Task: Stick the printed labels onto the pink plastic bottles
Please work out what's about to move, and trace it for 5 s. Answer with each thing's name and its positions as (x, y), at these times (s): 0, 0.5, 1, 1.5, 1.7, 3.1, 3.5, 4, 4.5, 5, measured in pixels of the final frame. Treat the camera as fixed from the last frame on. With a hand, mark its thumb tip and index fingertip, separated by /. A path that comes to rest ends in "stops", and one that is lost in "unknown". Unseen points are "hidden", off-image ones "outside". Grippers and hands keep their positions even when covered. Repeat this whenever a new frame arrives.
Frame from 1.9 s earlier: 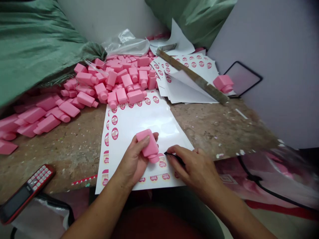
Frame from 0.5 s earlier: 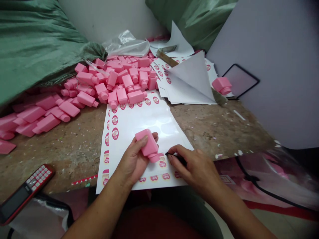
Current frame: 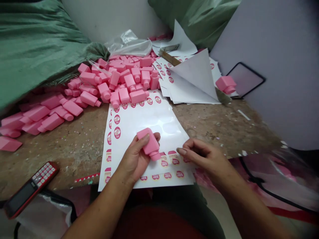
pink plastic bottle: (149, 143) (148, 144) (159, 149) (161, 155) (162, 155) hidden hidden hidden hidden hidden
pink plastic bottle: (139, 96) (139, 96) (139, 96) (139, 96) (139, 96) (139, 96) (141, 95) (168, 133) (154, 143) (157, 144)
black pen-like craft knife: (177, 157) (176, 156) (200, 151) (194, 149) (194, 149) hidden (192, 142) (200, 139) (195, 153) (187, 153)
printed pink label: (164, 161) (163, 161) (171, 158) (166, 156) (165, 155) hidden hidden hidden hidden hidden
left hand: (148, 134)/(149, 132) (149, 135)/(149, 132) (153, 133)/(158, 132) (148, 133)/(162, 135) (148, 133)/(162, 135) (80, 170)/(86, 157) (138, 97)/(141, 91) (173, 132)/(156, 110) (160, 135)/(154, 128) (161, 137)/(157, 127)
right hand: (174, 149)/(183, 157) (167, 154)/(175, 160) (177, 148)/(189, 157) (172, 147)/(184, 155) (172, 146)/(182, 154) unknown

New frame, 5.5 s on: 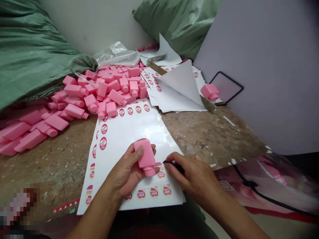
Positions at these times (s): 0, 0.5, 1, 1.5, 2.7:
printed pink label: (160, 172) (160, 172) (160, 172) (160, 172) (174, 172)
right hand: (170, 163)/(168, 166) (170, 164)/(168, 165) (168, 163)/(167, 165) (168, 163)/(167, 166) (179, 160)/(189, 169)

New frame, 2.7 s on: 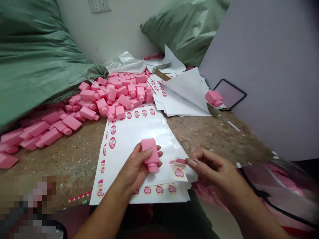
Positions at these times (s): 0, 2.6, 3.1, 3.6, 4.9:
pink plastic bottle: hidden hidden hidden (87, 157) (142, 166)
left hand: (153, 148)/(152, 143) outside unknown

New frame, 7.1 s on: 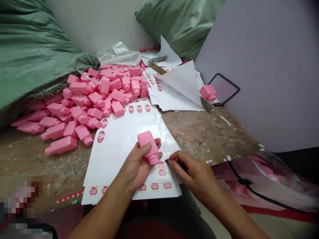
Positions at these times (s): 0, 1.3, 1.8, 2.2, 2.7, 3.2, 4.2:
pink plastic bottle: (149, 147) (149, 147) (148, 147) (147, 146) (147, 146) (160, 156) (153, 173)
black pen-like craft knife: (178, 163) (167, 159) (167, 162) (175, 174) (195, 180) (199, 155) (169, 160)
printed pink label: (161, 170) (161, 170) (161, 170) (161, 171) (169, 178) (177, 165) (156, 171)
left hand: (152, 143)/(151, 138) (151, 143)/(151, 138) (151, 142)/(151, 138) (149, 142)/(149, 137) (150, 142)/(150, 137) (168, 153)/(154, 133) (141, 154)/(148, 150)
right hand: (171, 161)/(171, 165) (170, 155)/(166, 158) (167, 158)/(164, 162) (167, 171)/(160, 159) (179, 181)/(178, 179) (181, 154)/(180, 134) (164, 159)/(155, 140)

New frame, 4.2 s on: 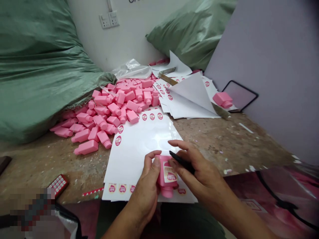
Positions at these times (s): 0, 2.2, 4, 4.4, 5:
black pen-like craft knife: (182, 162) (187, 201) (226, 94) (224, 98) (222, 104)
white label backing sheet: (148, 143) (148, 143) hidden (170, 90) (175, 109)
long L-shaped metal bar: (169, 80) (169, 80) (169, 80) (204, 105) (191, 89)
left hand: (156, 156)/(161, 153) (79, 214)/(88, 201) unknown
right hand: (177, 161)/(168, 144) (183, 199)/(172, 181) (212, 95)/(215, 92) (199, 108)/(201, 105) (219, 102)/(221, 100)

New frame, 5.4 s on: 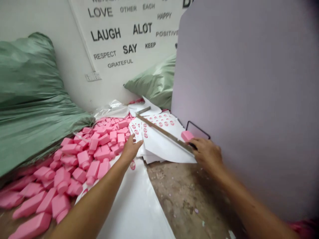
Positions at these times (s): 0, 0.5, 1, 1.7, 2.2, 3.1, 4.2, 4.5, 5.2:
pink plastic bottle: (35, 221) (35, 221) (35, 224) outside outside outside outside outside outside
black pen-like craft knife: (192, 146) (173, 181) outside outside outside outside outside outside outside
long L-shaped metal bar: (165, 133) (159, 138) stops
left hand: (141, 140)/(136, 135) (24, 210)/(28, 194) outside/(35, 221) outside/(79, 237) outside/(92, 233) outside/(91, 229) outside/(89, 232) (84, 237)/(92, 228) outside/(96, 235)

